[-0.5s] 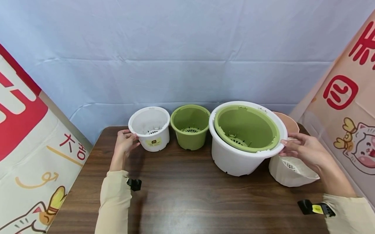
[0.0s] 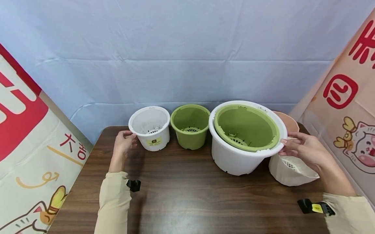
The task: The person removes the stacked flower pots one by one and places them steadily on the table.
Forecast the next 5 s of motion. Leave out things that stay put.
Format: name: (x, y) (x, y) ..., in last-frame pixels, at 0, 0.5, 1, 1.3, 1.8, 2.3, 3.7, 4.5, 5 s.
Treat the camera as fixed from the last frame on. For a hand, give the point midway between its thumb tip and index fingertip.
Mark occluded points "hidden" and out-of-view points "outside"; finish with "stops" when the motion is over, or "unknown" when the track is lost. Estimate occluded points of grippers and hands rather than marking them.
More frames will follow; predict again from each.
left hand: (137, 133) (140, 132) (148, 129) (156, 128) (167, 129) (181, 130) (208, 125) (218, 121) (220, 122)

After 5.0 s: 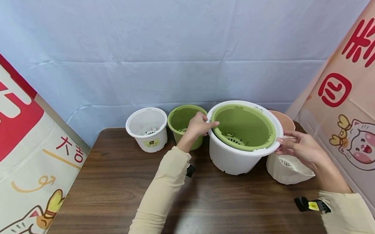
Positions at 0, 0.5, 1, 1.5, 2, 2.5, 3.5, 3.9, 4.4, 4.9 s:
left hand: (217, 122) (218, 124) (219, 123) (219, 122) (219, 122) (217, 123) (219, 123) (219, 123) (225, 128) (225, 130)

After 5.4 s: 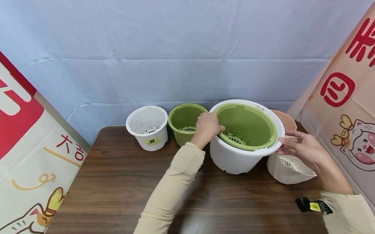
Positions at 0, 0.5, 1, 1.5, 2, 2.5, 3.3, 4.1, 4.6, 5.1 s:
left hand: (224, 129) (225, 128) (224, 126) (224, 126) (224, 125) (222, 122) (219, 117) stops

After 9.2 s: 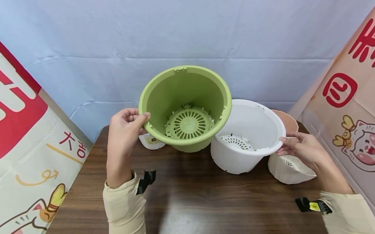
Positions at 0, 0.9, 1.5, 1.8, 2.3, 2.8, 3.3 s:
large green flower pot: (186, 109) (173, 131) (167, 142) (164, 147) (160, 153) (161, 155) (162, 156)
left hand: (151, 114) (141, 138) (137, 149) (136, 154) (137, 158) (138, 159) (140, 160)

